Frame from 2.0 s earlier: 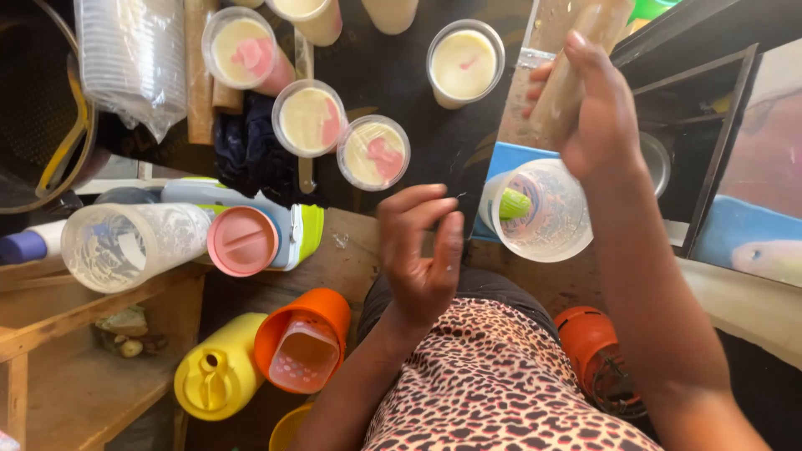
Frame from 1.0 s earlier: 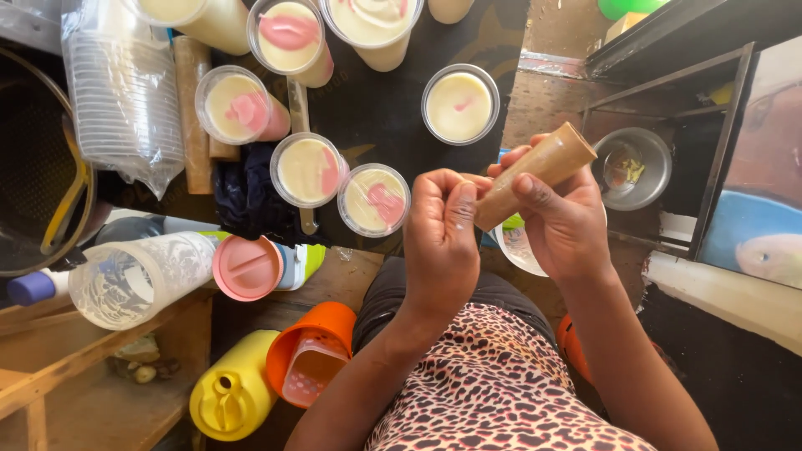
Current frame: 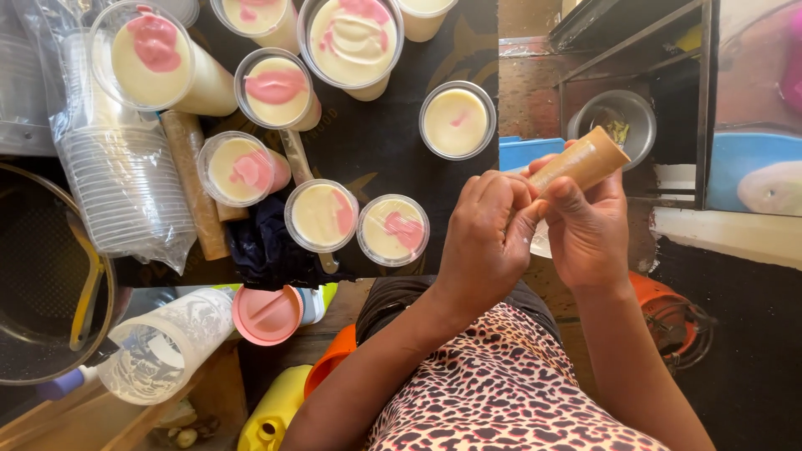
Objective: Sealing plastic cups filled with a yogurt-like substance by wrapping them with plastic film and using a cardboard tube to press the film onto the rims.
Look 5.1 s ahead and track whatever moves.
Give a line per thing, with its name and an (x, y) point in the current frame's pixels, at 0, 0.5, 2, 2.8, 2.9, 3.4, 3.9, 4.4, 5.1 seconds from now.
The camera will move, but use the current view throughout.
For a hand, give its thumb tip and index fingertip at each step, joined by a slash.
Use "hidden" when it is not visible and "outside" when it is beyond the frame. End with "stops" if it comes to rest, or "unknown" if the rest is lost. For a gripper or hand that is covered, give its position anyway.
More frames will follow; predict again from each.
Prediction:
plastic film roll on cardboard tube: (573, 169) (629, 213) (737, 186) (643, 184) (634, 181) (563, 157) (510, 113) (522, 87) (509, 66)
left hand: (546, 200)/(524, 219) (579, 202)/(565, 218) (598, 240)/(584, 203) (580, 160)/(606, 154) (562, 160)/(588, 156) (450, 152)/(473, 169) (397, 82)/(411, 120) (402, 96)/(421, 114) (393, 100)/(415, 117)
right hand: (562, 182)/(572, 145) (631, 204)/(597, 176) (731, 163)/(677, 155) (624, 170)/(601, 151) (611, 167)/(594, 139) (529, 168)/(525, 130) (476, 104)/(494, 95) (484, 87)/(504, 75) (467, 56)/(487, 55)

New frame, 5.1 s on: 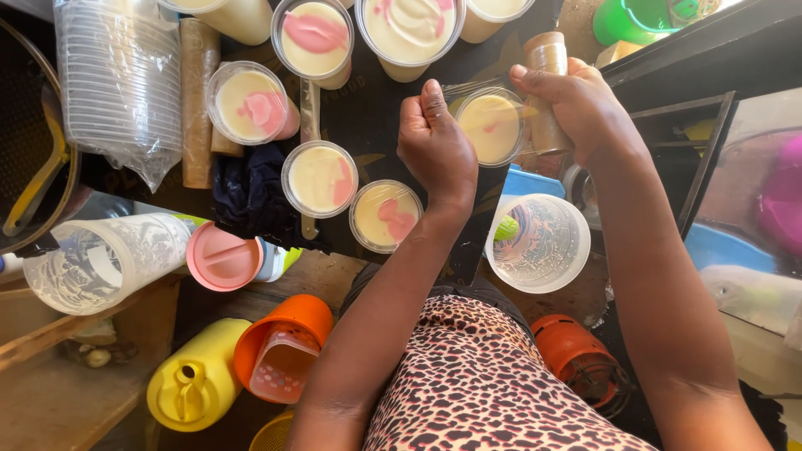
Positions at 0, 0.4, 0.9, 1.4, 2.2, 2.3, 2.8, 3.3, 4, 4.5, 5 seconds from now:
plastic film roll on cardboard tube: (548, 94) (533, 106) (528, 114) (529, 115) (525, 114) (529, 115) (527, 89) (539, 132) (606, 195) (629, 175) (607, 130)
left hand: (428, 87)/(443, 112) (428, 98)/(449, 121) (452, 113)/(455, 128) (444, 150)/(442, 127) (451, 91)/(452, 96) (435, 102)/(440, 102) (565, 125)/(519, 80) (528, 122)/(518, 83) (508, 116)/(515, 86) (532, 149)/(468, 97) (509, 167)/(443, 121)
right hand: (513, 70)/(531, 76) (504, 76)/(500, 98) (500, 81)/(502, 90) (498, 84)/(497, 106) (495, 83)/(495, 105) (499, 82)/(497, 102) (517, 99)/(499, 108) (537, 148)/(514, 124) (578, 189)/(597, 182) (597, 166)/(622, 148) (581, 135)/(595, 104)

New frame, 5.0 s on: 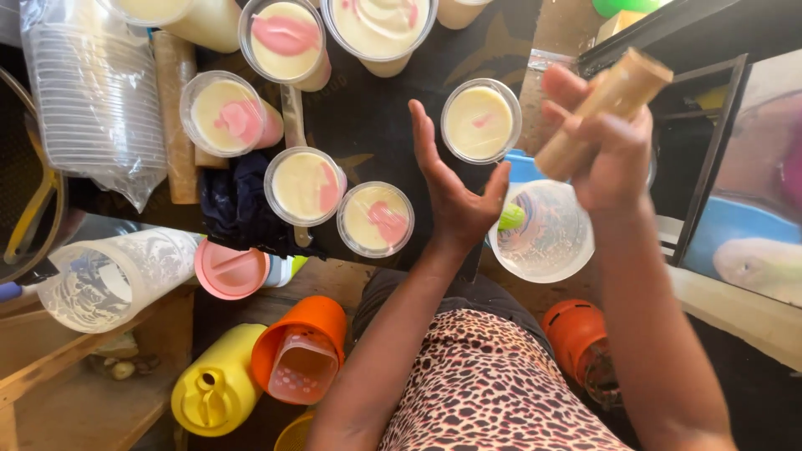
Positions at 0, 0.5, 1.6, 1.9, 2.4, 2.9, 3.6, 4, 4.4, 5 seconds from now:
plastic film roll on cardboard tube: (603, 116) (560, 114) (578, 184) (586, 187) (585, 191) (574, 238) (597, 246) (586, 253) (573, 258) (569, 257)
left hand: (502, 162)/(427, 120) (513, 149)/(444, 90) (533, 275)/(504, 228) (527, 239)/(516, 221) (514, 236)/(516, 241) (548, 252)/(543, 252) (551, 249)/(560, 250) (557, 259)/(530, 232) (532, 250)/(537, 241) (534, 249)/(546, 253)
right hand: (575, 124)/(588, 89) (540, 136)/(532, 102) (592, 169)/(559, 155) (578, 177)/(564, 162) (555, 214)/(581, 176) (543, 242)/(554, 219) (560, 264)/(586, 222) (543, 266)/(581, 228) (525, 270)/(569, 235) (518, 276)/(567, 236)

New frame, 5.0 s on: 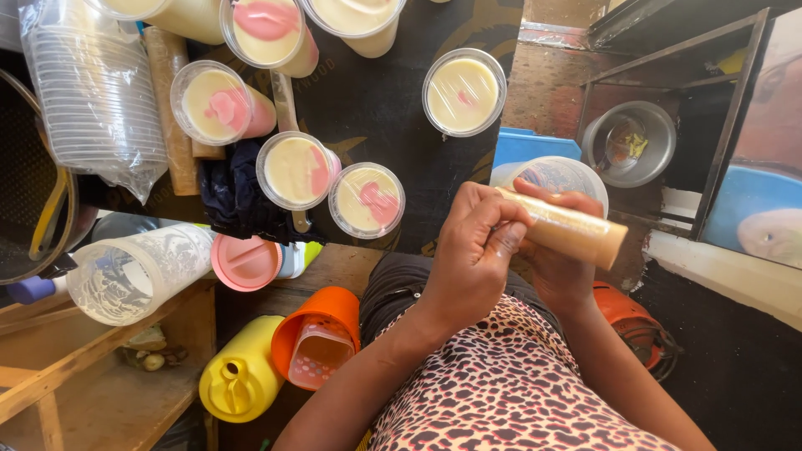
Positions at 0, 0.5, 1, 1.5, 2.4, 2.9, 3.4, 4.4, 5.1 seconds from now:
plastic film roll on cardboard tube: (559, 228) (569, 269) (575, 284) (566, 238) (567, 218) (559, 214) (589, 222) (561, 165) (527, 53)
left hand: (519, 220)/(531, 224) (547, 263)/(573, 241) (559, 271)/(542, 275) (532, 230)/(532, 223) (491, 194)/(495, 192) (474, 180)/(479, 175) (464, 169)/(470, 168) (449, 155)/(472, 172) (403, 87)/(425, 97)
right hand: (511, 251)/(560, 208) (507, 264)/(561, 235) (524, 280)/(543, 243) (517, 281)/(534, 224) (549, 241)/(540, 185) (541, 231)/(545, 174) (564, 207)/(569, 187) (510, 175)/(537, 127) (475, 48)/(507, 35)

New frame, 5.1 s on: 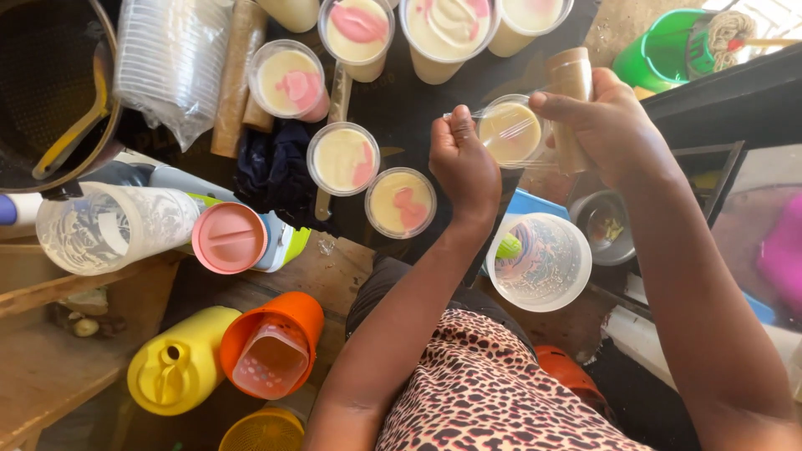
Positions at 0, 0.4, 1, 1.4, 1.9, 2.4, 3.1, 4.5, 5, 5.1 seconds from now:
plastic film roll on cardboard tube: (571, 110) (580, 106) (559, 105) (554, 107) (554, 109) (548, 94) (553, 144) (549, 106) (552, 117) (558, 117)
left hand: (457, 110)/(471, 124) (461, 113)/(469, 117) (458, 116)/(475, 129) (460, 161)/(450, 154) (555, 154)/(467, 115) (582, 123)/(516, 79) (546, 113)/(524, 83) (539, 155)/(473, 99) (529, 153)/(483, 114) (513, 146)/(478, 119)
right hand: (532, 94)/(556, 92) (542, 90)/(565, 81) (534, 81)/(548, 93) (534, 81)/(539, 92) (533, 82)/(531, 92) (548, 88)/(527, 109) (551, 152)/(545, 145) (532, 134)/(499, 83) (537, 120)/(499, 100) (553, 109)/(536, 104)

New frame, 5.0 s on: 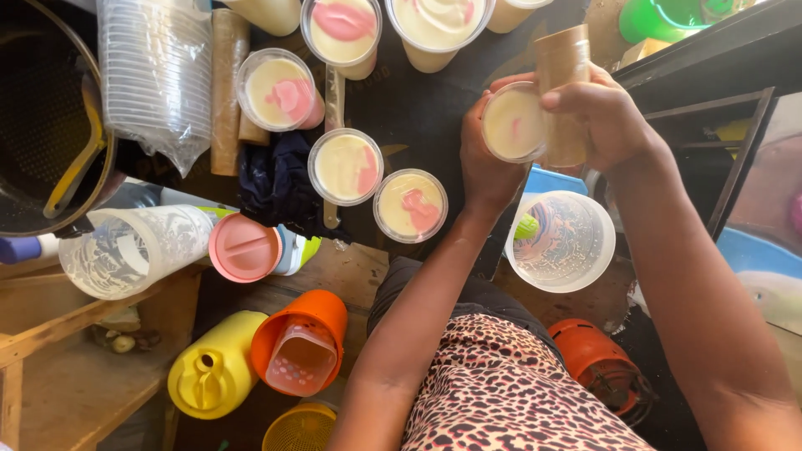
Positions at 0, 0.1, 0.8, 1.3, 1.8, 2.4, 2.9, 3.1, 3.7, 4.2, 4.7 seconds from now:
plastic film roll on cardboard tube: (563, 98) (570, 98) (623, 148) (640, 150) (699, 211) (692, 194) (665, 225) (662, 235) (609, 270) (683, 288) (706, 313)
small yogurt cup with tiny pink spot: (515, 123) (506, 126) (379, 91) stops
large yogurt cup with pink swirl: (437, 18) (437, 18) (437, 18) (437, 18) (446, 26) (530, 86) stops
left hand: (540, 136)/(487, 99) (522, 130)/(482, 106) (404, 102)/(343, 118) (499, 94)/(437, 88) (470, 38)/(404, 55) (554, 177)/(504, 152) (630, 265)/(608, 238) (613, 251)/(606, 249) (564, 236)/(562, 245) (575, 256)/(568, 261) (657, 275)/(647, 271)
right hand: (546, 104)/(503, 84) (564, 91)/(545, 87) (623, 139)/(605, 121) (640, 149)/(628, 124) (704, 211)/(691, 187) (700, 182)/(672, 163) (677, 227)/(661, 196) (657, 243)/(658, 207) (608, 262)/(593, 231) (679, 276)/(657, 255) (673, 308)/(658, 266)

